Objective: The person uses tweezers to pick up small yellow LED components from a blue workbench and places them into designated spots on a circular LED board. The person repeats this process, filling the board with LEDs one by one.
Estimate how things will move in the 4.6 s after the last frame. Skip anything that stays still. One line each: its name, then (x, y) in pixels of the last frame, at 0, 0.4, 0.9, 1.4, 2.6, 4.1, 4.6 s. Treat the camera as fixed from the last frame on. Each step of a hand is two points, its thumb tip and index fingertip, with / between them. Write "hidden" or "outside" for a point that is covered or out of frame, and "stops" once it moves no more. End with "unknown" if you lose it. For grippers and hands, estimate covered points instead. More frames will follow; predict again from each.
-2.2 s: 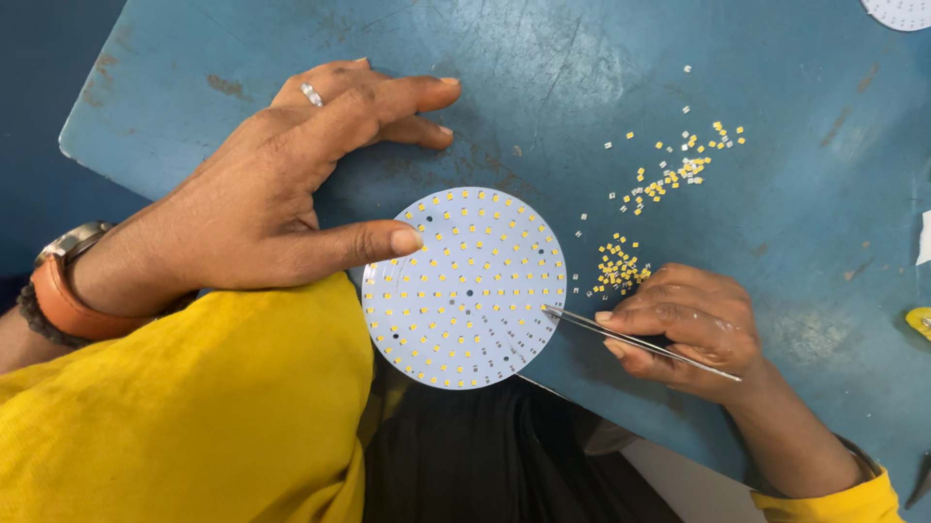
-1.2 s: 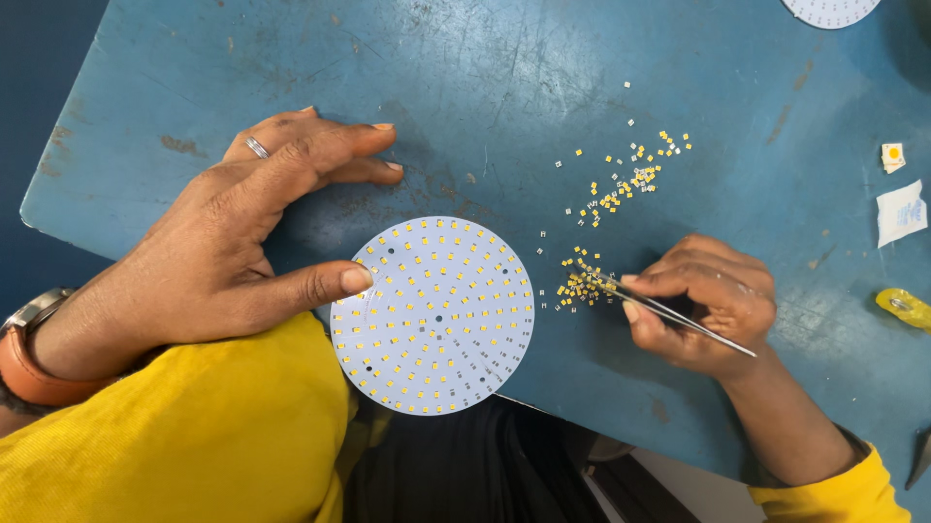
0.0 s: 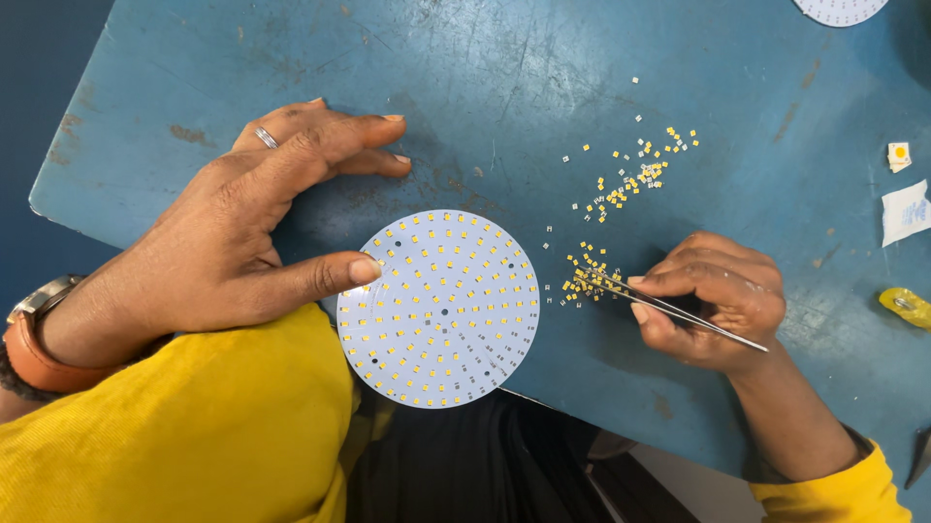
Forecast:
metal tweezers: (679, 312) (667, 331) (635, 341) (677, 301) (631, 354) (662, 334) (615, 387)
small yellow LED: hidden (579, 296) (534, 317) (533, 319) (533, 319) hidden hidden
small yellow LED: hidden hidden hidden (587, 254) (534, 327) stops
small yellow LED: hidden hidden hidden hidden hidden (561, 302) (519, 340)
left hand: (370, 280)/(387, 128) (368, 275)/(381, 125) (370, 273)/(383, 126) (370, 279)/(388, 122) (371, 274)/(385, 126) (362, 274)/(376, 130) (364, 262)/(372, 120)
right hand: (633, 293)/(646, 279) (617, 310)/(628, 298) (596, 334)/(597, 315) (634, 284)/(647, 270) (595, 352)/(600, 332) (619, 320)/(625, 304) (578, 366)/(583, 357)

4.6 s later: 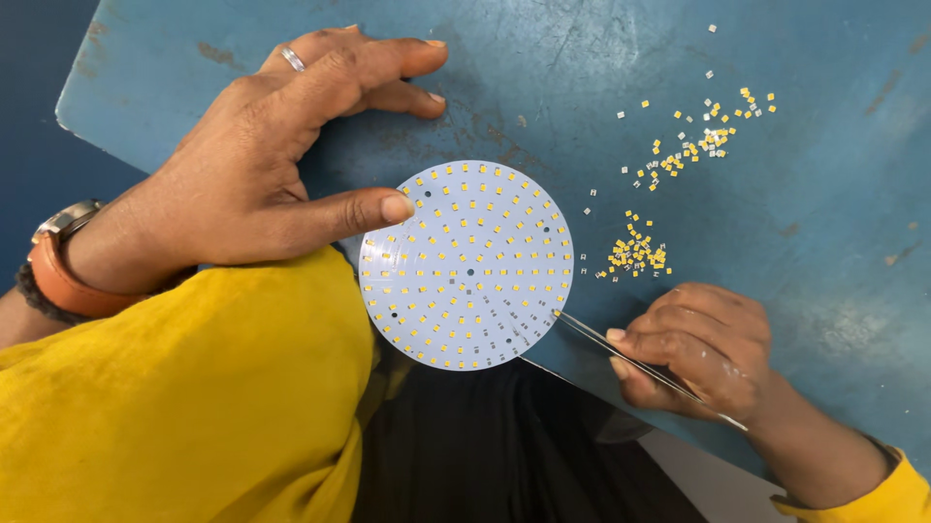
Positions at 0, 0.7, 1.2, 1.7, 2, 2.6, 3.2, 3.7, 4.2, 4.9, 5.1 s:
metal tweezers: (652, 370) (690, 379) (702, 318) (700, 315) (744, 316) (770, 315) (676, 332) (858, 227) (804, 354) (754, 344) (753, 345)
small yellow LED: hidden hidden hidden (616, 255) (644, 265) (678, 288) (573, 290) hidden hidden hidden hidden
left hand: (404, 215)/(427, 54) (405, 215)/(434, 50) (421, 208)/(448, 40) (425, 211)/(451, 48) (427, 209)/(453, 51) (433, 206)/(462, 47) (444, 204)/(464, 55) (442, 195)/(473, 38) (435, 190)/(460, 43) (441, 202)/(473, 52) (436, 207)/(471, 59)
right hand: (613, 345)/(621, 336) (648, 349)/(661, 332) (668, 306)/(680, 287) (665, 304)/(678, 280) (723, 303)/(723, 291) (759, 306)/(743, 304) (638, 322)/(649, 306) (882, 240)/(833, 244) (814, 347)/(791, 335) (732, 323)/(745, 309) (728, 323)/(745, 310)

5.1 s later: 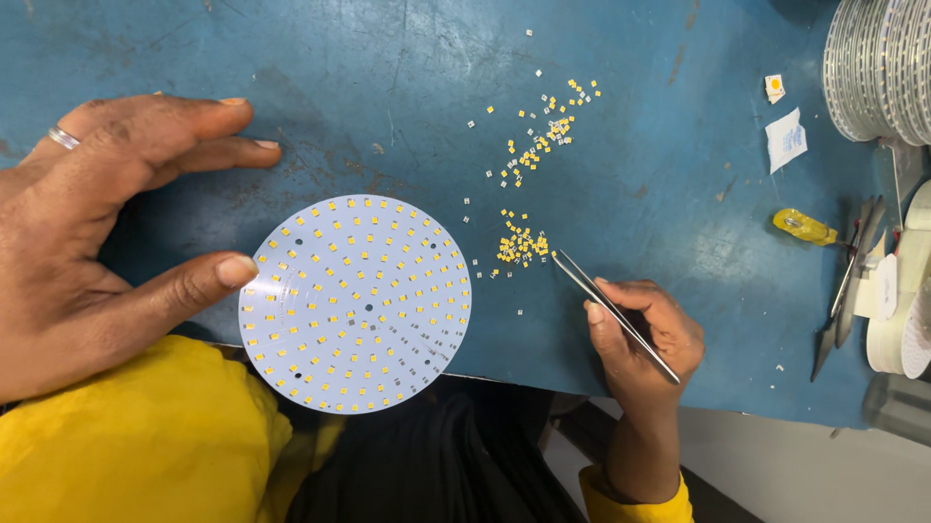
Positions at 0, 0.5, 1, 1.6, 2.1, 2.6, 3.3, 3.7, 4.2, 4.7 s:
metal tweezers: (617, 317) (619, 319) (606, 355) (550, 365) (561, 364) (563, 327) (569, 324) (529, 376) (535, 358) (583, 321)
small yellow LED: (554, 253) (554, 253) (535, 290) (462, 326) (454, 323) hidden hidden hidden hidden hidden
small yellow LED: hidden hidden hidden hidden hidden (487, 266) (500, 258) (437, 335) (442, 321) hidden
left hand: (246, 272)/(224, 108) (242, 273)/(219, 109) (237, 265)/(204, 104) (237, 258)/(191, 102) (225, 265)/(185, 102) (237, 267)/(203, 102) (235, 266)/(208, 107) (242, 261)/(206, 105) (228, 264)/(196, 105) (233, 259)/(208, 104)
right hand: (593, 302)/(604, 286) (596, 303)/(605, 285) (576, 331)/(583, 322) (517, 352)/(525, 335) (524, 352)/(533, 329) (535, 310)/(544, 292) (542, 305)/(552, 291) (494, 372)/(504, 350) (508, 348)/(514, 323) (557, 305)/(569, 284)

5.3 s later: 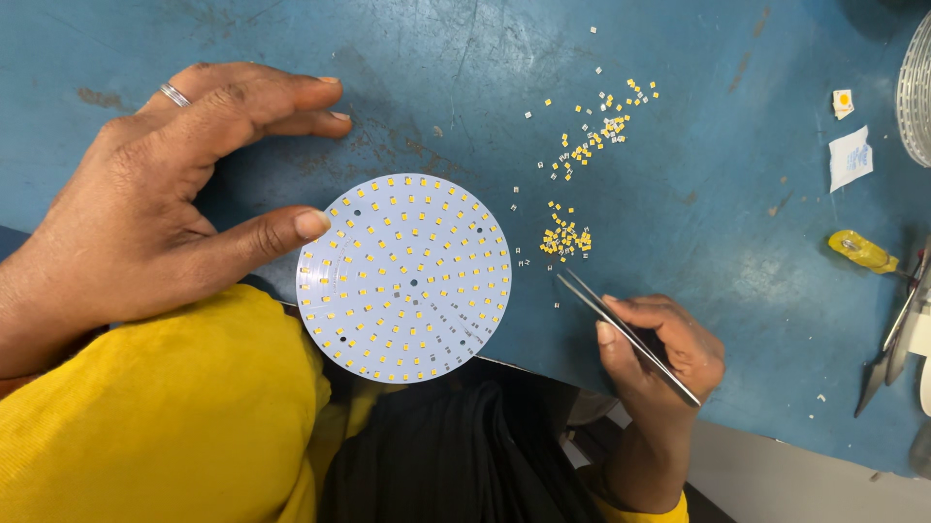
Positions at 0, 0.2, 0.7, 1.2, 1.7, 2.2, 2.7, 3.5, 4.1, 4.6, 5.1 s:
metal tweezers: (628, 337) (625, 329) (557, 396) (547, 389) (634, 307) (605, 343) (605, 336) (602, 338) (585, 384) (614, 387) (621, 345)
small yellow LED: (563, 259) (563, 259) (489, 328) (478, 326) hidden hidden hidden hidden hidden hidden hidden
small yellow LED: hidden hidden hidden hidden hidden hidden (550, 256) (545, 258) (502, 326) hidden hidden
left hand: (322, 229)/(324, 89) (323, 231)/(325, 88) (316, 231)/(311, 91) (318, 229)/(310, 97) (320, 229)/(323, 97) (324, 233)/(327, 105) (322, 236)/(330, 111) (321, 238)/(328, 112) (330, 221)/(320, 109) (313, 234)/(323, 113) (322, 222)/(330, 107)
right hand: (601, 315)/(613, 297) (599, 310)/(612, 293) (526, 368)/(544, 361) (520, 370)/(537, 358) (617, 285)/(634, 273) (579, 321)/(590, 308) (579, 313)/(593, 296) (575, 318)/(589, 304) (551, 366)/(566, 353) (573, 364)/(585, 345) (595, 325)/(610, 311)

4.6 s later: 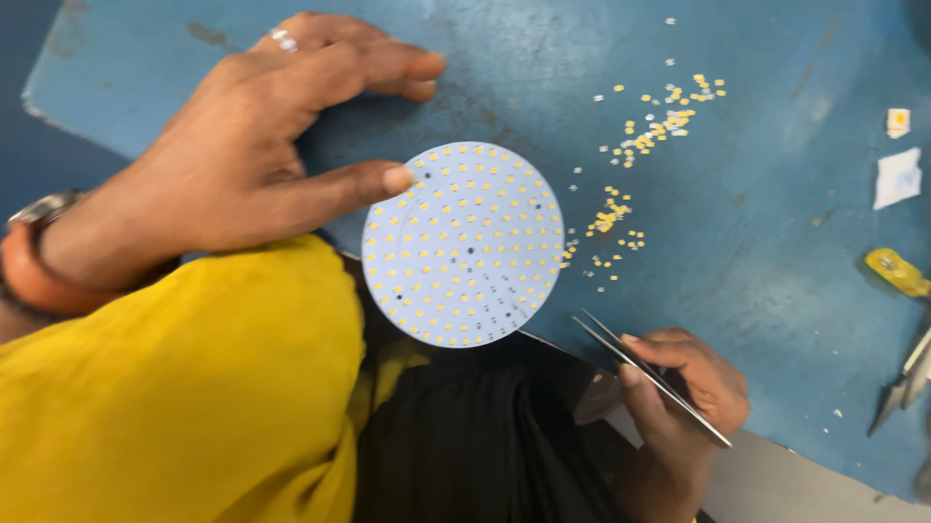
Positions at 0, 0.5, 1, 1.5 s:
metal tweezers: (655, 379) (663, 340) (657, 335) (543, 387)
small yellow LED: hidden (606, 261) (599, 260) (500, 299)
left hand: (394, 186)/(427, 64) (403, 175)/(429, 60) (402, 176)/(428, 58) (410, 174)/(431, 51)
right hand: (614, 352)/(628, 336) (638, 317)/(656, 305) (633, 318)/(650, 303) (524, 364)/(543, 358)

